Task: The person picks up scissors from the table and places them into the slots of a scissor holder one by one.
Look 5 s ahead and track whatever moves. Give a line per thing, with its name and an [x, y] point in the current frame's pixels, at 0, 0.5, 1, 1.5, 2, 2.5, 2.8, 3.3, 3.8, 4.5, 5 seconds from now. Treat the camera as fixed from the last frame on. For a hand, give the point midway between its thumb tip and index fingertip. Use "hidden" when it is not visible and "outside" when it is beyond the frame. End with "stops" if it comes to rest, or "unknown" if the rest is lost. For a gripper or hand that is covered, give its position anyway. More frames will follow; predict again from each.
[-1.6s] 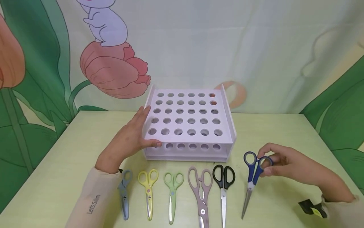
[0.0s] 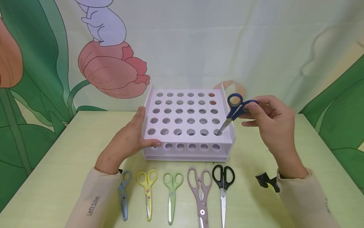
dark blue scissors: [232, 116] [223, 123] [218, 127] stops
right hand: [242, 105] [230, 112] [223, 116] [221, 118] [221, 119] [222, 118] [222, 117] [229, 113] [239, 124] [230, 153] [223, 168]

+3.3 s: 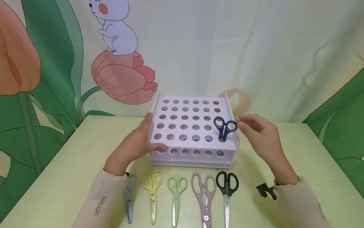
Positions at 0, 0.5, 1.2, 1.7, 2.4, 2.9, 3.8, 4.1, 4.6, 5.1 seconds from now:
black scissors: [227, 197] [227, 197] [227, 197] [227, 197] [227, 200] [230, 201] [230, 188] [232, 184] [234, 177] [236, 168]
right hand: [234, 120] [243, 130] [234, 158] [227, 173] [227, 181] [232, 184] [236, 166] [236, 160] [241, 158] [246, 152]

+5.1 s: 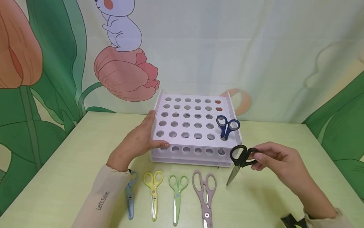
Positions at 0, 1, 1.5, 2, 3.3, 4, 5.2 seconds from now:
black scissors: [238, 166] [228, 146] [219, 132] [212, 120] [200, 131] [198, 134] [198, 134]
right hand: [247, 151] [240, 132] [233, 120] [226, 111] [206, 122] [202, 125] [209, 122]

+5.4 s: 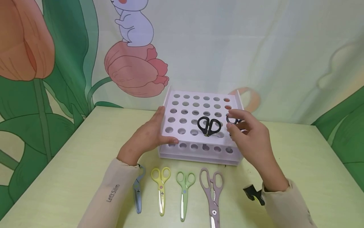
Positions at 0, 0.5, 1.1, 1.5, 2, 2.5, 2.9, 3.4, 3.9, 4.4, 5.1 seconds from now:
large mauve kitchen scissors: [213, 203] [213, 203] [213, 203] [213, 203] [213, 204] [216, 200] [214, 197] [207, 202] [205, 203] [203, 203] [224, 187]
right hand: [225, 119] [224, 149] [220, 163] [214, 172] [215, 178] [226, 182] [229, 183] [233, 181] [224, 195] [223, 194] [240, 169]

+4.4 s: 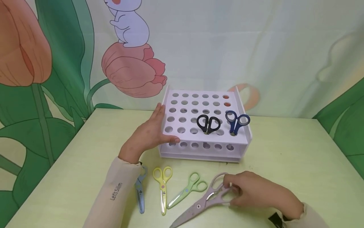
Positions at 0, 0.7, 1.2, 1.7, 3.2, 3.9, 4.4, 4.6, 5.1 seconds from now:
large mauve kitchen scissors: [205, 201] [224, 185] [224, 173] [216, 174] [225, 159] [205, 133] [184, 117] [182, 118] [181, 120]
right hand: [225, 191] [240, 166] [243, 154] [235, 160] [245, 134] [225, 106] [206, 98] [202, 98] [196, 100]

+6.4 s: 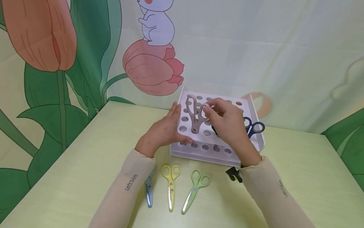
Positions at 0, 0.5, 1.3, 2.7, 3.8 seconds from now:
right hand: [203, 108] [204, 108] [206, 108] [212, 155] [202, 179]

